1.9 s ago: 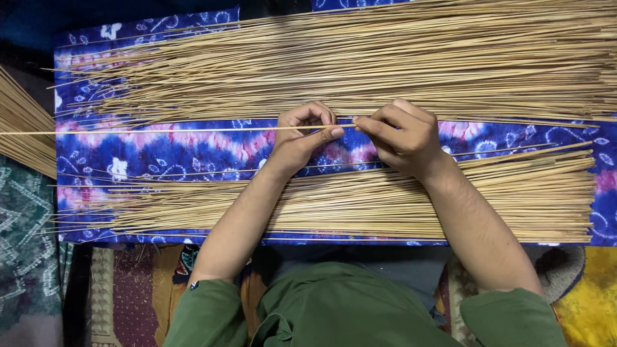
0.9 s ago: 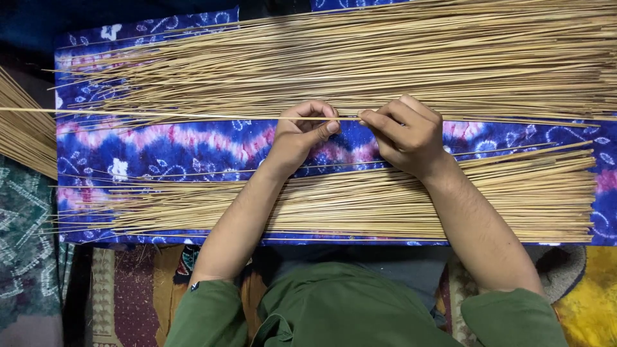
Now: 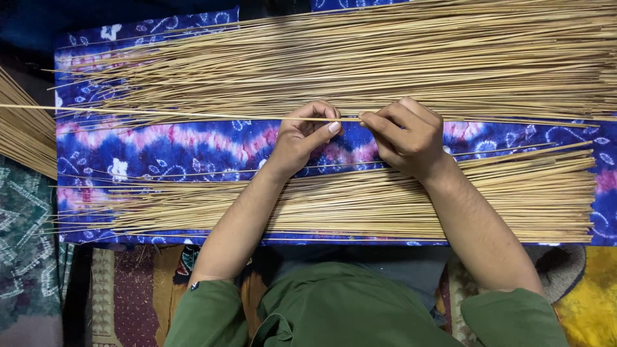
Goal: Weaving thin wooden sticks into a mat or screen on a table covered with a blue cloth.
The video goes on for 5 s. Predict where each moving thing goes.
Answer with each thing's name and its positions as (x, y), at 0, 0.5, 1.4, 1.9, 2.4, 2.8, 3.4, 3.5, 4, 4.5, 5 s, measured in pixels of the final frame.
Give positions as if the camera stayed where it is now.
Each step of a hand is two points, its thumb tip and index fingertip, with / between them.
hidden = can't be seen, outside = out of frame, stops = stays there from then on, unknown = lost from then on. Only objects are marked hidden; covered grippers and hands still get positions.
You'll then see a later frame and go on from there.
long thin wooden stick: (222, 116) (221, 109) (222, 115) (223, 103) (227, 97) (227, 103) (226, 107) (227, 108) (229, 111) (228, 100) (229, 100)

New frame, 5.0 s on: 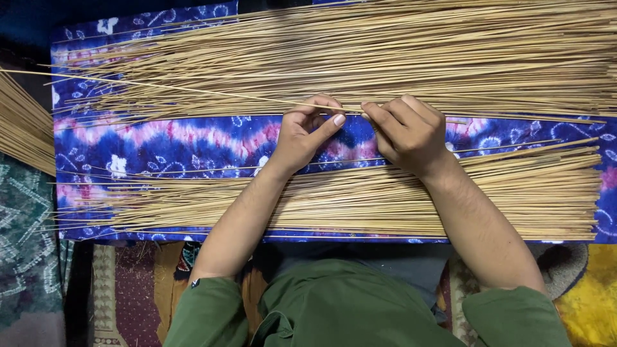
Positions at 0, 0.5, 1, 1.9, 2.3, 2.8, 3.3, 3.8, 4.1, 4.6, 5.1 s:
long thin wooden stick: (228, 95) (224, 94) (222, 98) (228, 105) (228, 79) (243, 88) (258, 104) (268, 117) (270, 118) (275, 119) (278, 112)
right hand: (370, 110)/(363, 108) (371, 109)/(359, 106) (371, 112)/(358, 108) (361, 117)/(356, 121) (364, 120)/(355, 126) (368, 114)/(364, 116) (368, 118)/(365, 117) (371, 126)/(370, 122) (373, 126)/(371, 123) (372, 125)/(373, 125) (371, 122)/(371, 120)

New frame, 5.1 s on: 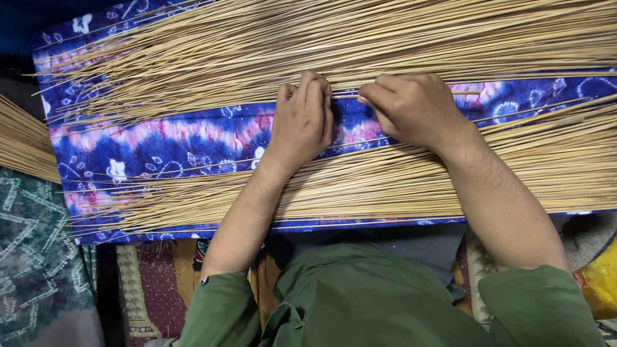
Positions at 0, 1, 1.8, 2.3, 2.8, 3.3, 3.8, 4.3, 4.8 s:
long thin wooden stick: (264, 100) (264, 102) (256, 108) (257, 103) (258, 102) (255, 110) (254, 115) (254, 112) (249, 99)
left hand: (325, 102)/(328, 99) (338, 98)/(340, 96) (319, 103)/(331, 101) (314, 93)/(331, 84) (336, 100)/(337, 96) (335, 110)/(336, 100) (333, 109)/(337, 99) (334, 106)/(333, 95) (317, 93)/(317, 93)

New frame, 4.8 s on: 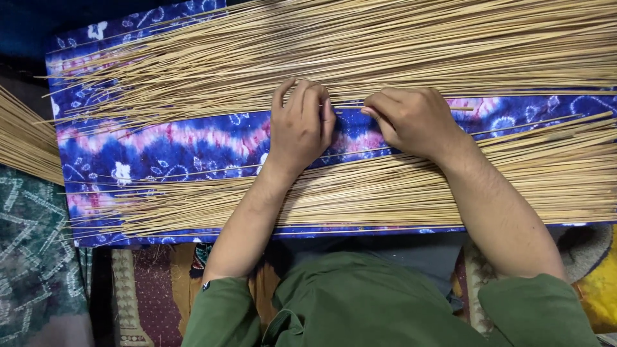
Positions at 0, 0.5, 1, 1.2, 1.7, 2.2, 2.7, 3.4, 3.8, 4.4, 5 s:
long thin wooden stick: (260, 107) (242, 88) (241, 82) (241, 84) (240, 89) (241, 97) (239, 85) (239, 83) (240, 89) stops
left hand: (326, 103)/(326, 103) (329, 100)/(323, 108) (344, 102)/(343, 94) (341, 104)/(342, 95) (338, 104)/(338, 101) (335, 104)/(334, 103) (332, 104)/(333, 102) (329, 101)/(335, 98) (338, 98)/(337, 91) (334, 99)/(338, 93) (334, 102)/(338, 98)
right hand: (366, 108)/(370, 111) (370, 100)/(369, 101) (369, 94)/(367, 96) (368, 96)/(368, 97) (367, 96)/(366, 98) (371, 97)/(364, 98) (383, 88)/(377, 92) (371, 93)/(372, 93) (369, 97)/(368, 98) (368, 98)/(367, 99) (365, 99)/(363, 103)

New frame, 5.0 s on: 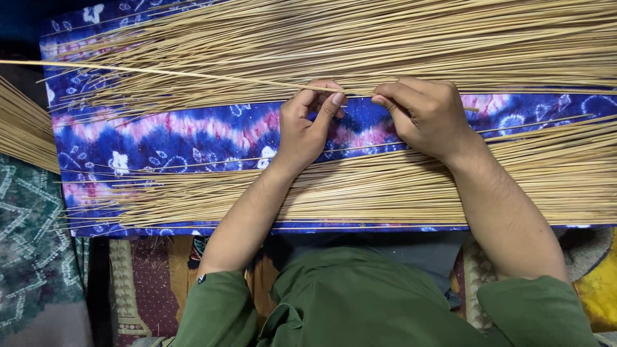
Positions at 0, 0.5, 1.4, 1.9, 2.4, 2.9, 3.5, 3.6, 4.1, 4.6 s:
long thin wooden stick: (241, 79) (242, 75) (247, 82) (251, 77) (255, 79) (253, 79) (250, 79) (250, 80) (251, 71) (250, 59)
left hand: (341, 94)/(345, 90) (336, 94)/(340, 90) (327, 88)/(327, 76) (346, 97)/(347, 89) (343, 93)/(344, 87) (345, 95)/(342, 93) (342, 96)/(341, 95) (342, 96)/(341, 95) (340, 97)/(340, 93) (323, 90)/(322, 91)
right hand: (373, 92)/(371, 97) (374, 94)/(369, 99) (380, 90)/(378, 90) (382, 88)/(380, 87) (382, 86)/(378, 87) (381, 88)/(376, 86) (379, 89)/(377, 89) (378, 88)/(376, 88) (380, 86)/(378, 84) (383, 84)/(381, 84)

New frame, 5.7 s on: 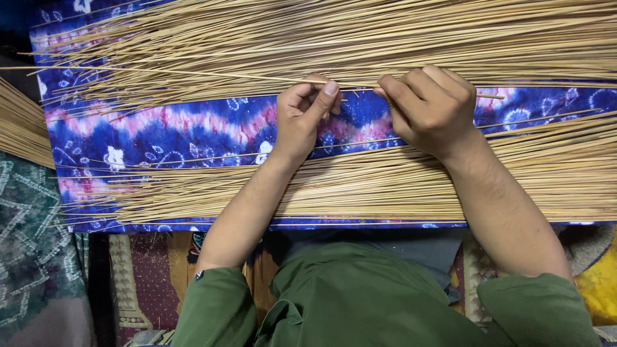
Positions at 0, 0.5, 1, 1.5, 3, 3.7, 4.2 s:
long thin wooden stick: (251, 77) (248, 68) (250, 78) (251, 83) (224, 70) (219, 77) (209, 73)
left hand: (334, 84)/(339, 98) (319, 84)/(325, 76) (333, 89)/(333, 86) (342, 92)/(335, 90) (331, 81)/(337, 79) stops

